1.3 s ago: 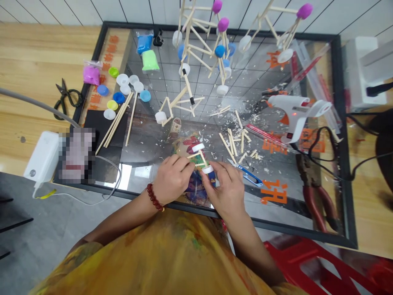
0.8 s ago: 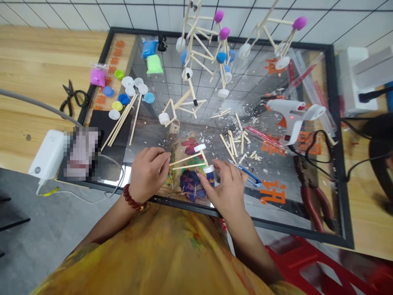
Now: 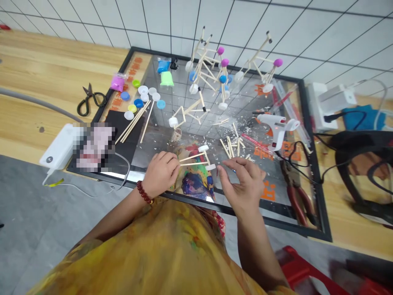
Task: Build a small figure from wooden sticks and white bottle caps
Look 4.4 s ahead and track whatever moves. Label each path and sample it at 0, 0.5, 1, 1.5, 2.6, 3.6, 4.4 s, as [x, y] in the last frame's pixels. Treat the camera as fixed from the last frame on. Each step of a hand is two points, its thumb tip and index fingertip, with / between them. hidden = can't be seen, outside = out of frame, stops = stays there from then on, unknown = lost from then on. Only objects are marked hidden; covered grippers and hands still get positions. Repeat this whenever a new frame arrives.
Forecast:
stick axle assembly with two white bottle caps: [199, 160] [198, 151] [201, 150] [200, 150] hidden [191, 156] [207, 157]
stick bike frame with one white cap and black-tipped handlebar: [190, 111] [190, 111] [191, 110] [192, 112] [174, 147] [167, 132] [184, 124]
left hand: [178, 164]/[178, 167] [173, 161]/[176, 160] [185, 125]/[185, 111] [185, 116]/[184, 118] [164, 151]/[164, 156] [162, 136]/[163, 136] [184, 129]/[183, 125]
right hand: [221, 167]/[223, 164] [185, 169]/[184, 167] [184, 163]/[184, 164] [183, 162]/[184, 166] [198, 151]/[197, 152] [196, 157]/[193, 155] [217, 168]/[225, 163]

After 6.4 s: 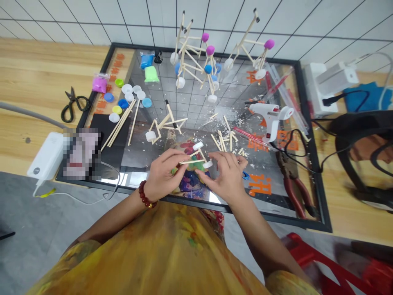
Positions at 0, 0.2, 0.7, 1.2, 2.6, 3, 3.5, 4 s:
stick axle assembly with two white bottle caps: [196, 157] [203, 158] [217, 147] [216, 146] [232, 147] [266, 141] outside [218, 137]
left hand: [185, 163]/[192, 160] [201, 159]/[210, 155] [195, 149]/[194, 141] [196, 152]/[194, 157] [220, 145]/[212, 150] [167, 165]/[167, 168] [208, 154]/[208, 149] [198, 139]/[199, 134]
right hand: [198, 168]/[208, 157] [202, 161]/[204, 151] [225, 139]/[223, 141] [225, 138]/[223, 140] [248, 138]/[244, 141] [287, 133]/[282, 136] unknown

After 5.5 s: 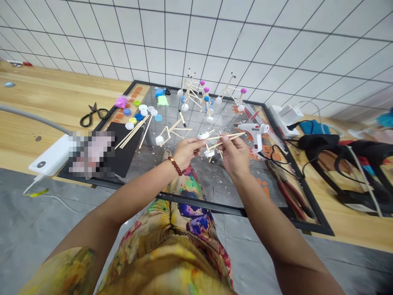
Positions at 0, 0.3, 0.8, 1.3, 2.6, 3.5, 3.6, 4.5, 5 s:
stick axle assembly with two white bottle caps: [214, 142] [215, 141] [218, 143] [214, 144] [230, 140] [218, 144] stops
left hand: [210, 141]/[205, 143] [209, 140]/[206, 143] [206, 143]/[205, 143] [205, 143]/[206, 149] [199, 143]/[198, 155] [211, 142]/[208, 150] [210, 143]/[208, 151] [203, 146]/[203, 150] [213, 151]/[211, 151]
right hand: [223, 137]/[222, 137] [225, 136]/[222, 138] [227, 136]/[225, 137] [223, 138]/[221, 139] [242, 133]/[241, 135] [227, 137]/[224, 139] [226, 137]/[224, 139] [232, 136]/[230, 139] [229, 136]/[228, 139]

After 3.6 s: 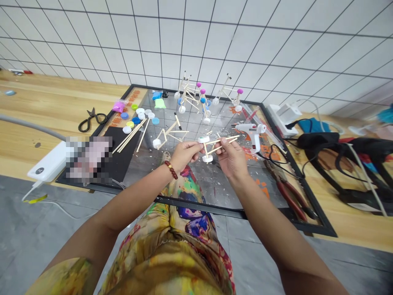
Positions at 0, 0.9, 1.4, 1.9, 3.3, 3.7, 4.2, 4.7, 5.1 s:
stick axle assembly with two white bottle caps: [213, 146] [219, 145] [216, 145] [216, 145] [199, 142] stops
left hand: [206, 145]/[204, 153] [200, 148]/[200, 152] [209, 153]/[208, 153] [206, 153]/[208, 151] [206, 152]/[204, 153] [205, 152]/[202, 158] [199, 150]/[196, 160] [208, 151]/[208, 156] [202, 154]/[206, 159]
right hand: [222, 139]/[220, 141] [227, 137]/[226, 140] [224, 137]/[224, 140] [225, 136]/[225, 140] [215, 145]/[216, 146] [215, 147]/[213, 147] [217, 146]/[215, 148] [219, 146]/[217, 145] [213, 149]/[212, 150]

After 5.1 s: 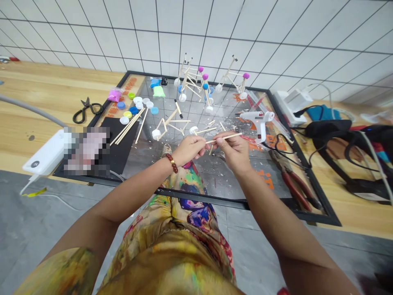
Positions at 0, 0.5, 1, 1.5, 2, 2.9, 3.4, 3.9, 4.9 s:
long wooden stick: [223, 138] [238, 131] [227, 134] [226, 136] [225, 135] [224, 136] [228, 137] [228, 134] [218, 141]
left hand: [204, 145]/[208, 150] [207, 144]/[211, 147] [211, 141]/[212, 149] [209, 146]/[211, 151] [206, 145]/[207, 153] [208, 146]/[213, 154] [208, 145]/[216, 150] [199, 154]/[207, 153] [210, 154]/[210, 159]
right hand: [216, 139]/[214, 140] [236, 127]/[233, 132] [222, 134]/[219, 138] [221, 136]/[219, 138] [221, 136]/[218, 138] [220, 137]/[217, 140] [223, 138]/[219, 139] [225, 124]/[227, 139] [219, 132]/[218, 146]

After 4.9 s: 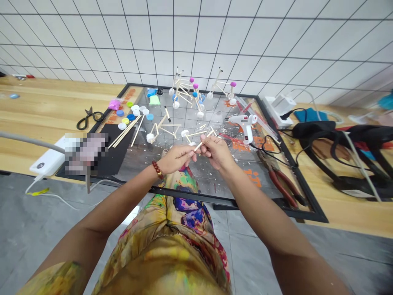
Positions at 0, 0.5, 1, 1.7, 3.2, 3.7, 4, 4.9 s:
left hand: [196, 153]/[199, 159] [192, 150]/[196, 155] [189, 148]/[192, 152] [191, 144]/[191, 144] [190, 147]/[191, 150] [186, 150]/[189, 155] [188, 149]/[188, 149] [188, 153]/[190, 157]
right hand: [202, 133]/[204, 146] [200, 135]/[203, 146] [198, 137]/[199, 144] [201, 134]/[203, 144] [198, 138]/[197, 140] [197, 140]/[198, 145] [201, 138]/[201, 144] [192, 142]/[196, 148]

